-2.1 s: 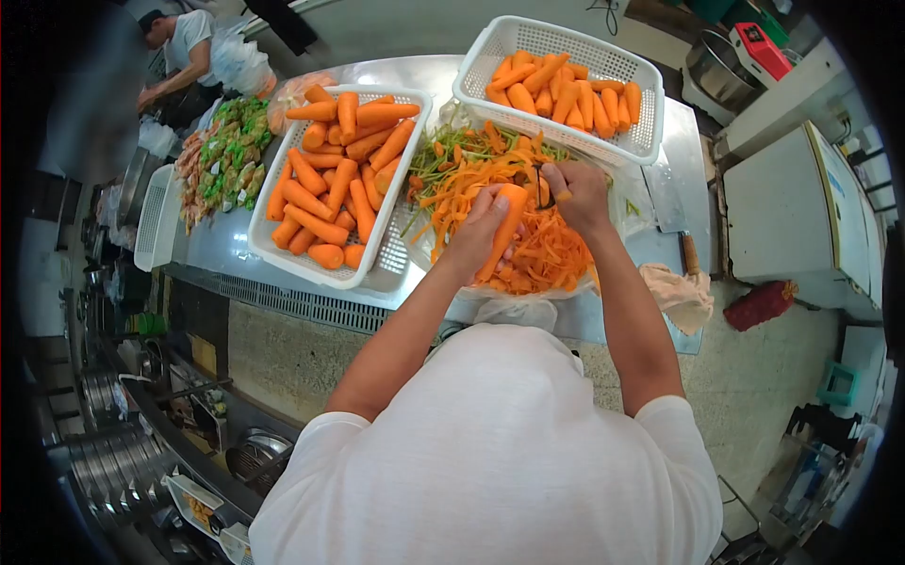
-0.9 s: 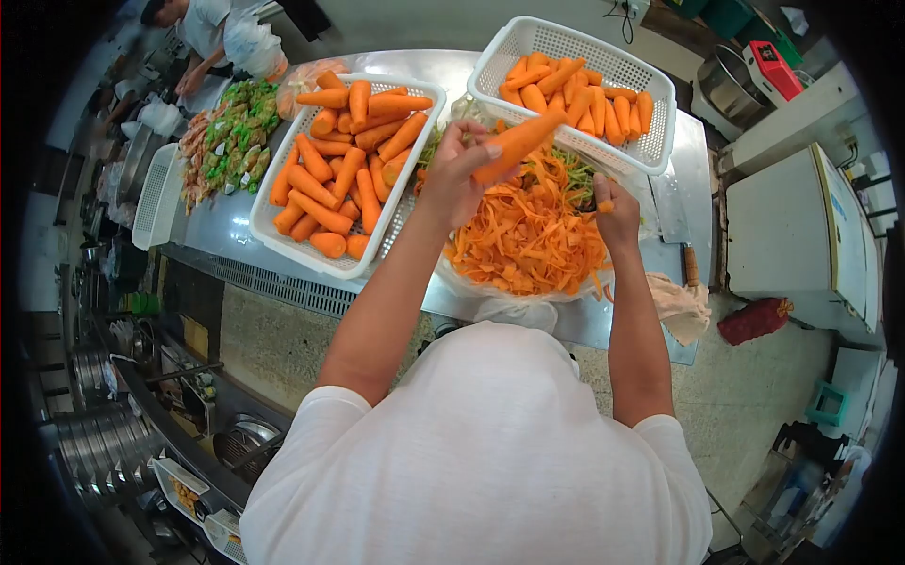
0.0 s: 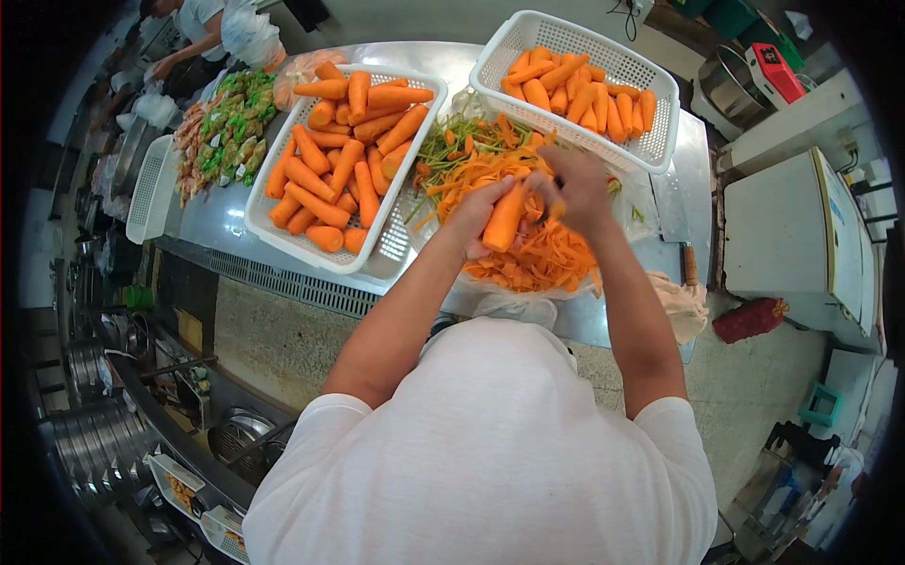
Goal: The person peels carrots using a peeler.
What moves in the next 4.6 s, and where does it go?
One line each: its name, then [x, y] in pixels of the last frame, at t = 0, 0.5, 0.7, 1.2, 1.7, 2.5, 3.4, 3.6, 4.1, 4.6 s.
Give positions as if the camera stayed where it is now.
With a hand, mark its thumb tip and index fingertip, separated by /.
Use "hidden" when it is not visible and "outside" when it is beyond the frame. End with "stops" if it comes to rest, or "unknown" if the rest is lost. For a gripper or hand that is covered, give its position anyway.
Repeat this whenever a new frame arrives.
vegetable peeler: [549, 206] [522, 233] [568, 168] [556, 178] [550, 188] [509, 248] [534, 211] [528, 207] [504, 242] [577, 181]
orange carrot: [505, 216] [501, 217] [501, 217] [501, 211] [500, 212] [495, 213] [492, 205] [492, 215] [494, 205] [482, 205]
left hand: [511, 178]/[533, 194] [504, 174]/[526, 187] [505, 185]/[528, 200] [507, 174]/[530, 188] [505, 176]/[528, 185] [507, 171]/[529, 175] [501, 167]/[520, 180] [504, 169]/[524, 180] [498, 163]/[517, 164] [486, 166]/[510, 173]
right hand: [529, 179]/[540, 159] [513, 195]/[520, 165] [545, 159]/[553, 138] [549, 149]/[564, 130] [541, 161]/[551, 142] [501, 210]/[507, 184] [519, 181]/[528, 159] [513, 184]/[519, 153] [488, 216]/[496, 187] [568, 158]/[575, 159]

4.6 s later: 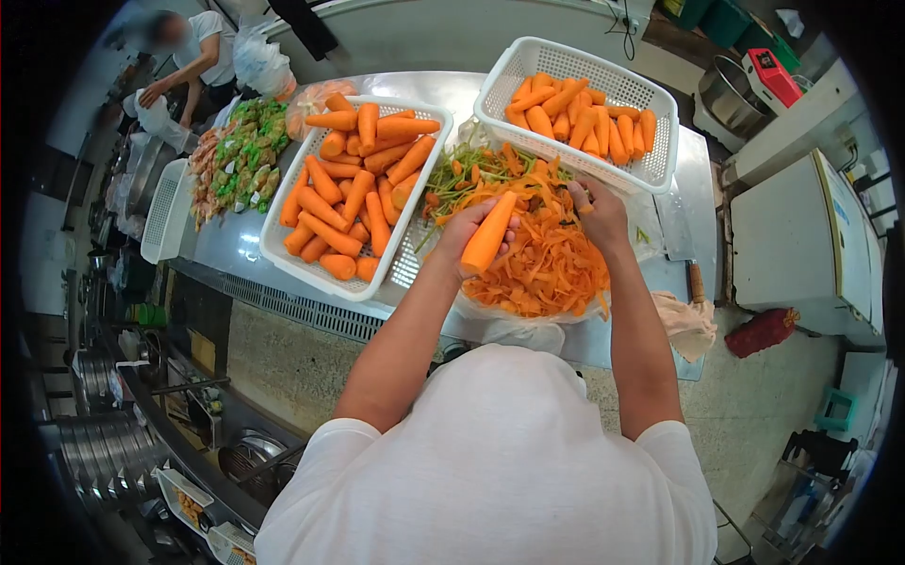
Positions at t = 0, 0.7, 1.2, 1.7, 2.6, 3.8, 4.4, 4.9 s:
vegetable peeler: [580, 206] [504, 275] [526, 253] [593, 218] [598, 234] [583, 245] [570, 244] [560, 223]
orange carrot: [489, 233] [490, 252] [496, 255] [499, 246] [615, 161] stops
thick yellowish-orange carrot: [404, 189] [404, 189] [404, 189] [404, 189] hidden [377, 190] [444, 240] [522, 254]
left hand: [491, 196]/[514, 201] [504, 211]/[526, 216] [507, 221]/[527, 231] [506, 214]/[521, 218] [421, 178]/[397, 185] [378, 207]/[371, 198] [428, 199]/[455, 195] [514, 212]/[534, 221]
right hand: [570, 184]/[577, 184] [492, 249]/[501, 225] [514, 227]/[519, 202] [587, 191]/[590, 193] [582, 230]/[589, 229] [573, 236]/[579, 239] [573, 230]/[578, 240] [567, 194]/[568, 214]

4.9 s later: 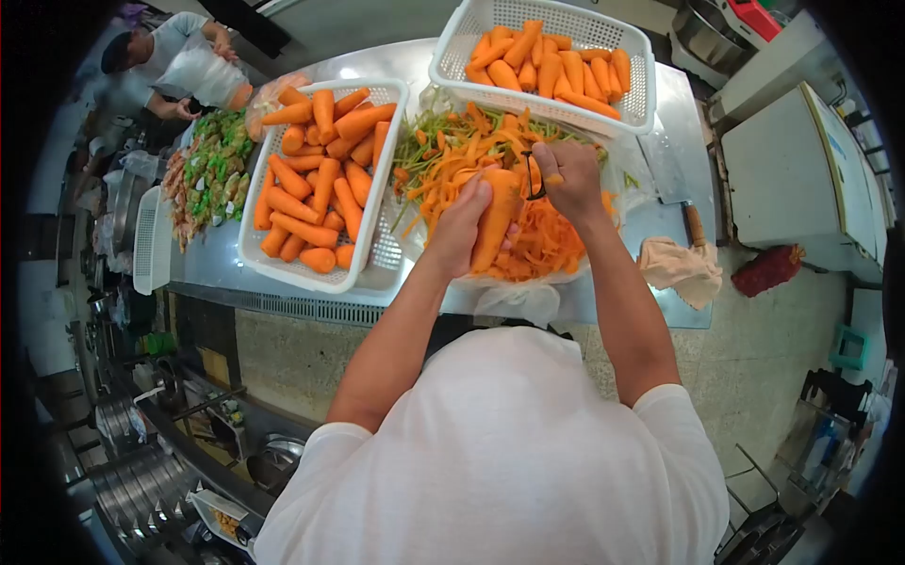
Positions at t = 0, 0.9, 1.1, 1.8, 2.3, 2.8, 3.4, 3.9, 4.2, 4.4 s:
vegetable peeler: [534, 178] [520, 173] [524, 178] [536, 152] [534, 159] [526, 161] [531, 156] [528, 168] [574, 179] [585, 187]
thick yellowish-orange carrot: [495, 219] [486, 199] [490, 198] [489, 199] [491, 206] [491, 205] [486, 205] [483, 215] [478, 129] [440, 118]
left hand: [480, 175]/[505, 181] [488, 170]/[493, 169] [481, 163]/[497, 170] [483, 162]/[493, 166] [486, 166]/[497, 172] [482, 165]/[505, 180] [470, 163]/[500, 183] [458, 167]/[500, 191] [485, 137]/[464, 121] [436, 125]/[441, 110]
right hand: [536, 146]/[543, 168] [511, 143]/[524, 162] [514, 141]/[522, 158] [526, 126]/[536, 148] [526, 131]/[536, 152] [525, 131]/[533, 156] [523, 125]/[537, 151] [522, 141]/[535, 162] [569, 150]/[578, 179] [586, 150]/[591, 178]

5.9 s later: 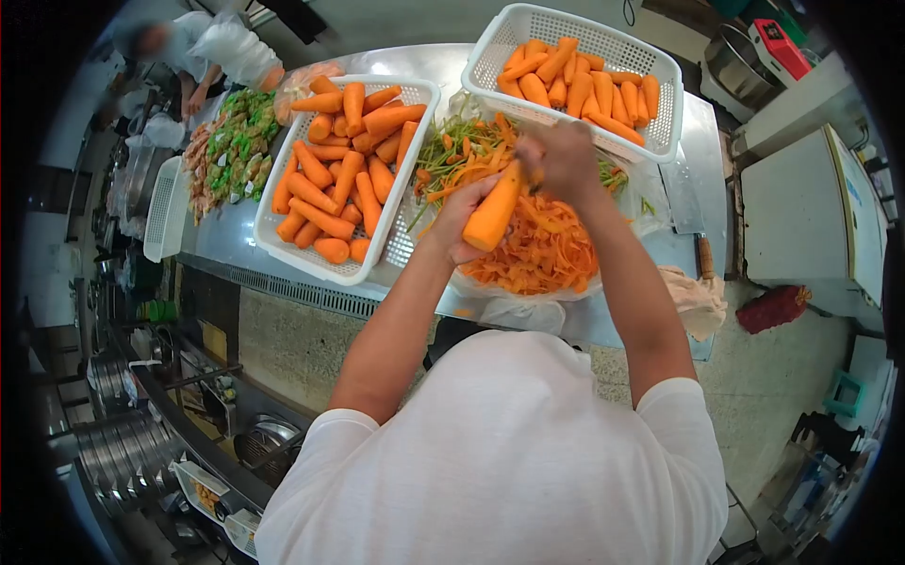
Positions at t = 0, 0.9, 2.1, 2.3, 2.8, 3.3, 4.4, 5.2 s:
vegetable peeler: [532, 175] [534, 164] [493, 230] [557, 147] [535, 176] [509, 228] [612, 244] [598, 220]
thick yellowish-orange carrot: [493, 208] [493, 208] [484, 218] [495, 214] [492, 211] [488, 216] [497, 233] [519, 205]
left hand: [485, 176]/[511, 181] [490, 177]/[512, 183] [483, 170]/[507, 178] [492, 180]/[516, 185] [491, 180]/[514, 182] [485, 177]/[505, 172] [504, 197]/[529, 208] [527, 172]/[535, 183]
right hand: [518, 148]/[521, 132] [515, 147]/[518, 133] [488, 182]/[491, 165] [540, 128]/[547, 114] [518, 151]/[525, 137] [491, 190]/[494, 166] [616, 210]/[613, 212] [607, 195]/[599, 200]

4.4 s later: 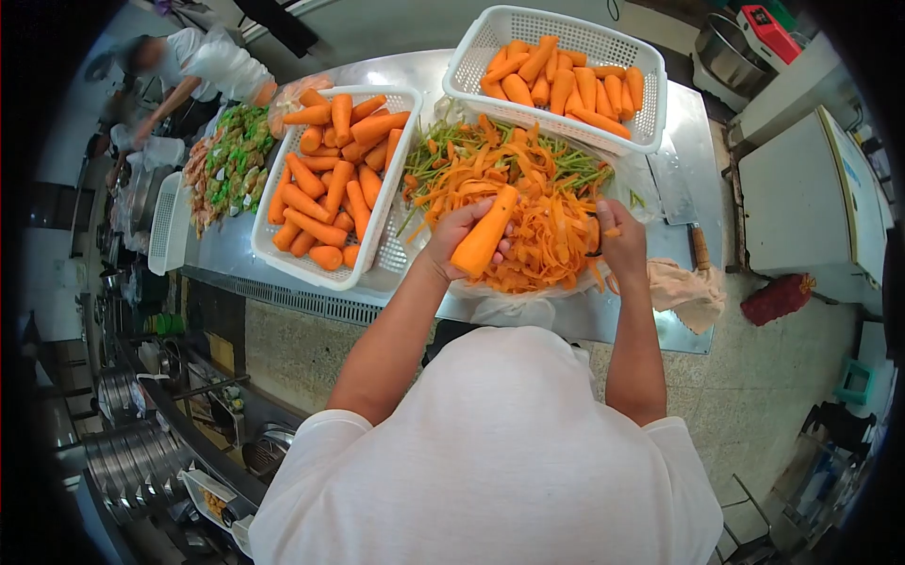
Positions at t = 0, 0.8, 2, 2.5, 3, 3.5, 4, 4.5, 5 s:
vegetable peeler: [598, 237] [585, 215] [599, 216] [558, 201] [519, 208] [533, 199] [520, 187] [519, 178] [522, 168]
thick yellowish-orange carrot: [484, 233] [506, 205] [494, 78] stops
orange carrot: [358, 209] [358, 209] [340, 172] [419, 203] [489, 238] [486, 228] stops
left hand: [484, 197]/[510, 205] [506, 170]/[516, 181] [340, 171]/[332, 168] [435, 197]/[424, 168] [497, 209]/[505, 207] [497, 203]/[500, 196] [485, 190]/[497, 192] stops
right hand: [600, 203]/[598, 205] [592, 189]/[585, 195] [609, 191]/[590, 197] [561, 163]/[558, 165] [515, 171]/[513, 173] [509, 158]/[517, 168] [511, 146]/[519, 165] [511, 141]/[515, 154] [522, 133]/[529, 149]

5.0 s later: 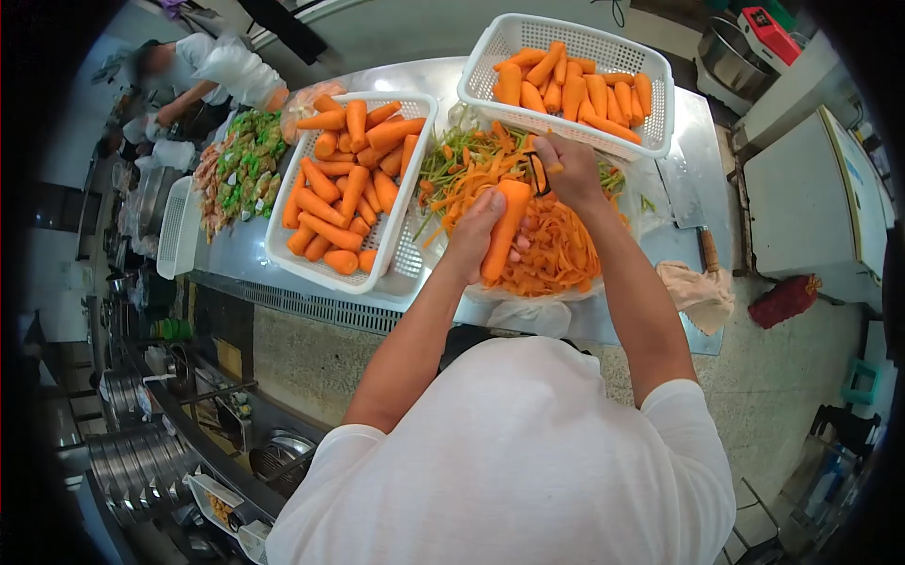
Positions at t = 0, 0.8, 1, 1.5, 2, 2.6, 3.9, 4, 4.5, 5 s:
vegetable peeler: [539, 172] [541, 179] [548, 179] [586, 180] [518, 232] [528, 180] [520, 188] [555, 150] [552, 156] [530, 176]
orange carrot: [505, 227] [500, 227] [490, 231] [471, 153] [500, 221] [491, 214] stops
left hand: [500, 189]/[515, 193] [489, 185]/[515, 202] [476, 191]/[515, 210] [410, 129]/[466, 115] [492, 177]/[519, 182] [487, 184]/[509, 186] [482, 184]/[505, 187] [485, 188]/[508, 193] [482, 182]/[508, 181] [487, 182]/[509, 181]
right hand: [539, 138]/[545, 155] [537, 142]/[536, 151] [542, 145]/[550, 154] [584, 148]/[588, 168] [504, 196]/[501, 182] [509, 153]/[506, 138] [498, 159]/[499, 144] [534, 131]/[536, 121] [529, 129]/[536, 115] [519, 146]/[525, 135]

